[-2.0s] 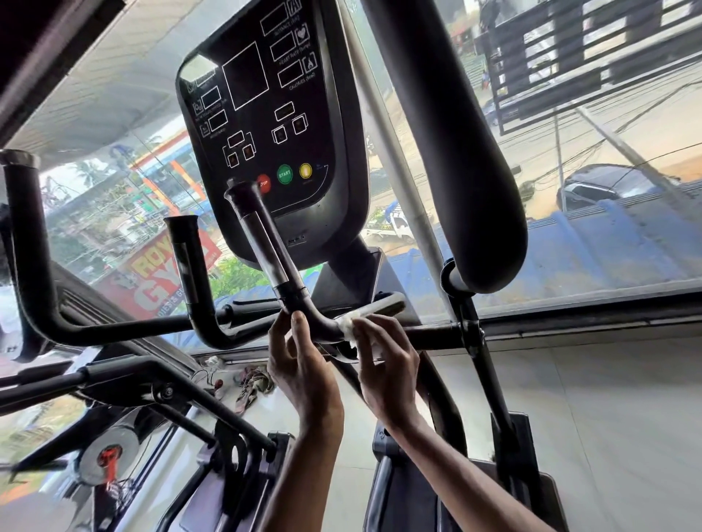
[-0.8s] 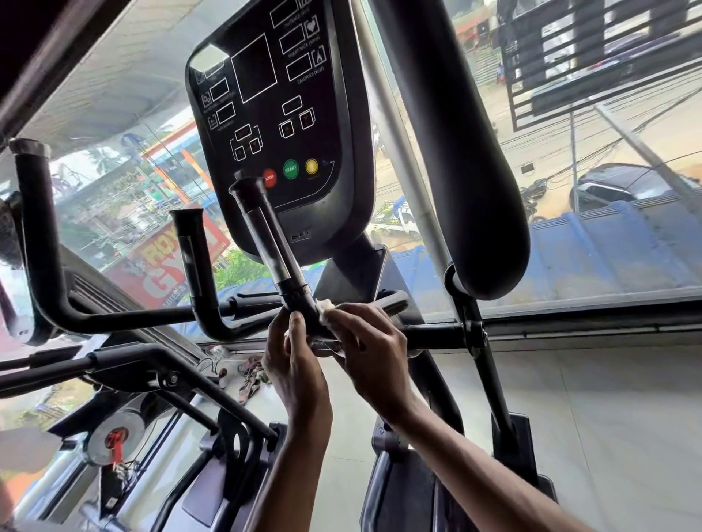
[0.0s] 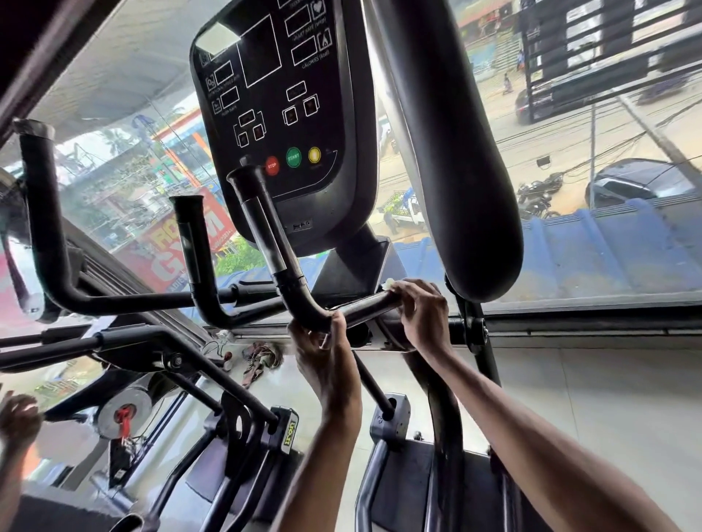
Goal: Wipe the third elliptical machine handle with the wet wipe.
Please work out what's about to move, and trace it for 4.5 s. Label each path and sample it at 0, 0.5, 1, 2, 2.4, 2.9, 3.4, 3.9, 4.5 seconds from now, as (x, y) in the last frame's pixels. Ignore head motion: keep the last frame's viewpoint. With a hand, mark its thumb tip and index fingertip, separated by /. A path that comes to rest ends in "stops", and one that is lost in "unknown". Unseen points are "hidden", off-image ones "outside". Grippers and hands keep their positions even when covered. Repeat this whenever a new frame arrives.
crumpled white wet wipe: (389, 285) (390, 285) (391, 285) (323, 307) (312, 286) (285, 230) (236, 192) (267, 278) (237, 194)

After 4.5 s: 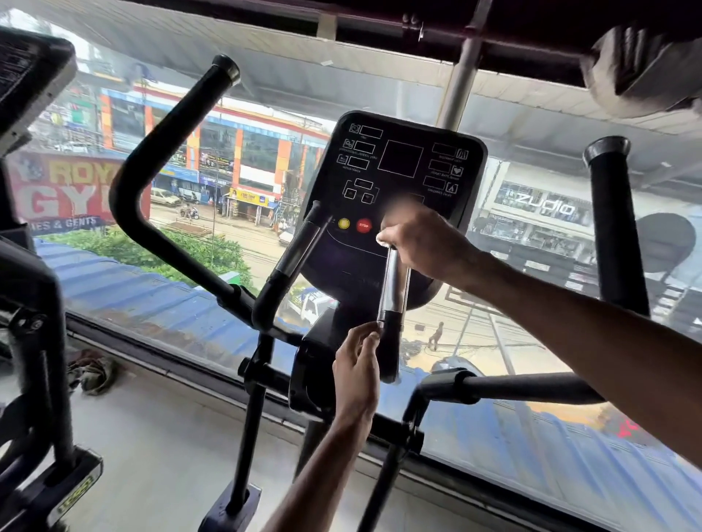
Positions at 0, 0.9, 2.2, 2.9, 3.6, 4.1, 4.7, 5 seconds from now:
crumpled white wet wipe: (383, 238) (372, 361) (378, 362) (381, 372) (384, 372) (381, 368) (382, 375) (381, 383)
left hand: (372, 336)/(384, 326) (365, 364)/(361, 349) (373, 381)/(368, 362) (373, 386)/(376, 366) (376, 390)/(385, 368) (376, 379)/(376, 366) (381, 385)/(379, 374) (376, 385)/(374, 373)
right hand: (391, 240)/(386, 248) (364, 361)/(370, 349) (393, 386)/(398, 367) stops

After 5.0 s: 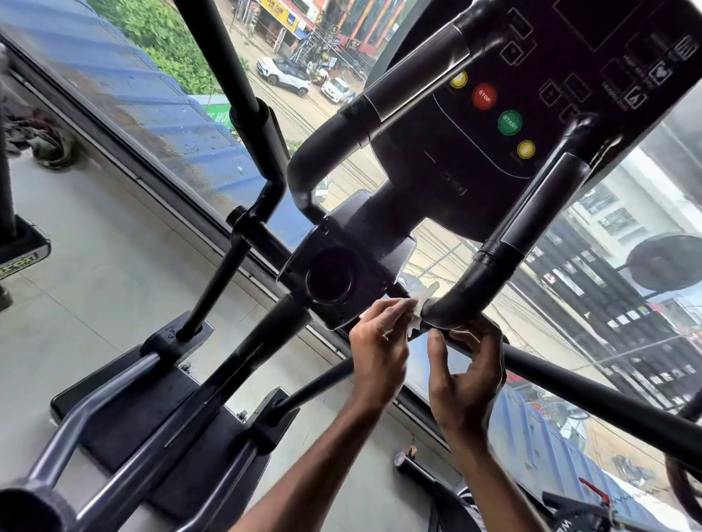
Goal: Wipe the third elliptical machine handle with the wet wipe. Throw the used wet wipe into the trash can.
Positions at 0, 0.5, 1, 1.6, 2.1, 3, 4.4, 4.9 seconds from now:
crumpled white wet wipe: (414, 315) (420, 294) (408, 299) (449, 365) outside hidden hidden hidden
left hand: (406, 315)/(410, 300) (400, 306)/(405, 295) (397, 309)/(403, 294) (421, 387)/(438, 373) outside unknown
right hand: (438, 332)/(456, 316) (435, 328)/(457, 314) (437, 327)/(458, 314) (443, 396)/(446, 374) outside unknown

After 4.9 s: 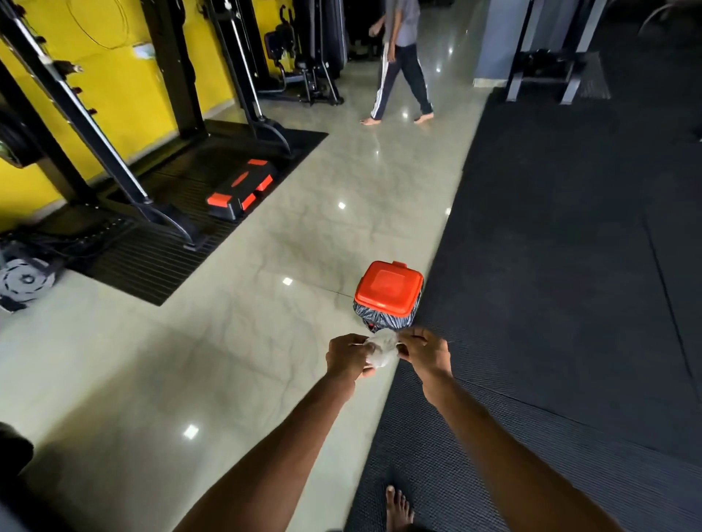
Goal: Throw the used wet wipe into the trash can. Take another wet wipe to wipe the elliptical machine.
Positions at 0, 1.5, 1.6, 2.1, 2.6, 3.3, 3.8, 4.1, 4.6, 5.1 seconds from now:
crumpled white wet wipe: (382, 348) (365, 305) (366, 301) (377, 284) hidden hidden hidden hidden hidden hidden
red trash can lid: (389, 287) (389, 287) (389, 282) (393, 249) (393, 246) (392, 258) (392, 258) (392, 258) hidden hidden
left hand: (373, 349)/(372, 342) (358, 307)/(362, 305) (358, 303)/(362, 301) (373, 287)/(374, 283) (380, 285)/(377, 286) (360, 296)/(363, 296) (408, 256)/(412, 255) (487, 222)/(493, 219) (699, 391)/outside unknown
right hand: (397, 335)/(395, 333) (381, 313)/(386, 294) (380, 307)/(385, 290) (394, 254)/(399, 250) (394, 253)/(399, 248) (383, 315)/(384, 303) (433, 261)/(438, 265) (512, 235)/(517, 238) (683, 486)/(695, 489) unknown

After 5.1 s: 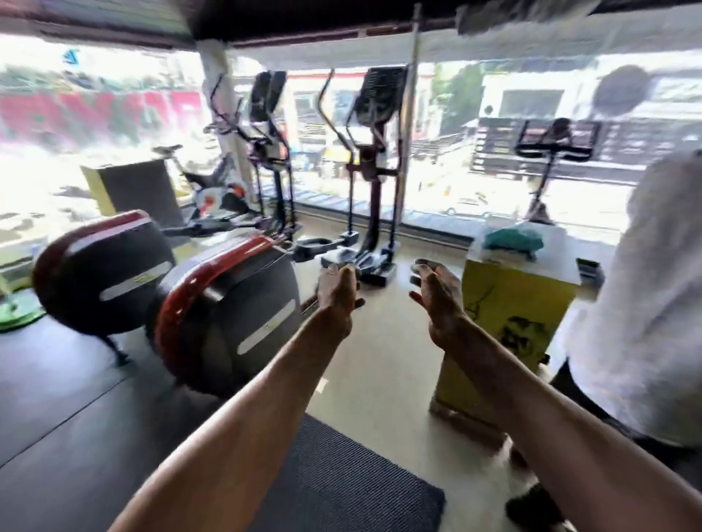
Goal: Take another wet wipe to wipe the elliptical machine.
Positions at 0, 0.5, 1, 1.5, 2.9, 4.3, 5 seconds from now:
white wet wipe sheet: hidden hidden hidden hidden hidden (515, 220) (520, 204)
left hand: (354, 273)/(360, 272) (423, 217)/(429, 216) (477, 210)/(478, 208) (506, 225)/(499, 219) (501, 223)/(500, 226) (503, 221)/(503, 224) (522, 202)/(520, 202)
right hand: (418, 267)/(411, 270) (467, 223)/(465, 223) (509, 215)/(507, 213) (519, 230)/(517, 229) (510, 231)/(513, 233) (521, 212)/(519, 214) (524, 190)/(526, 191)

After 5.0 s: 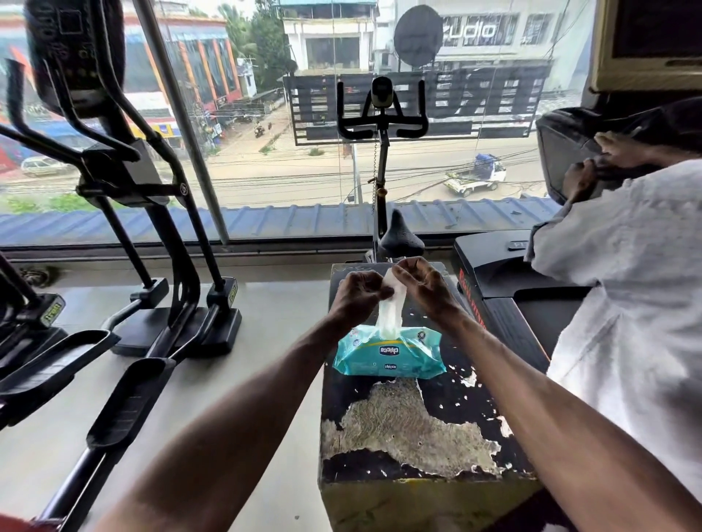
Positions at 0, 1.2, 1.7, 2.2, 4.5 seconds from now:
white wet wipe sheet: (392, 301) (308, 321) outside hidden outside
left hand: (393, 294)/(390, 296) (291, 311)/(277, 296) unknown
right hand: (392, 269)/(395, 271) (327, 286)/(334, 274) unknown

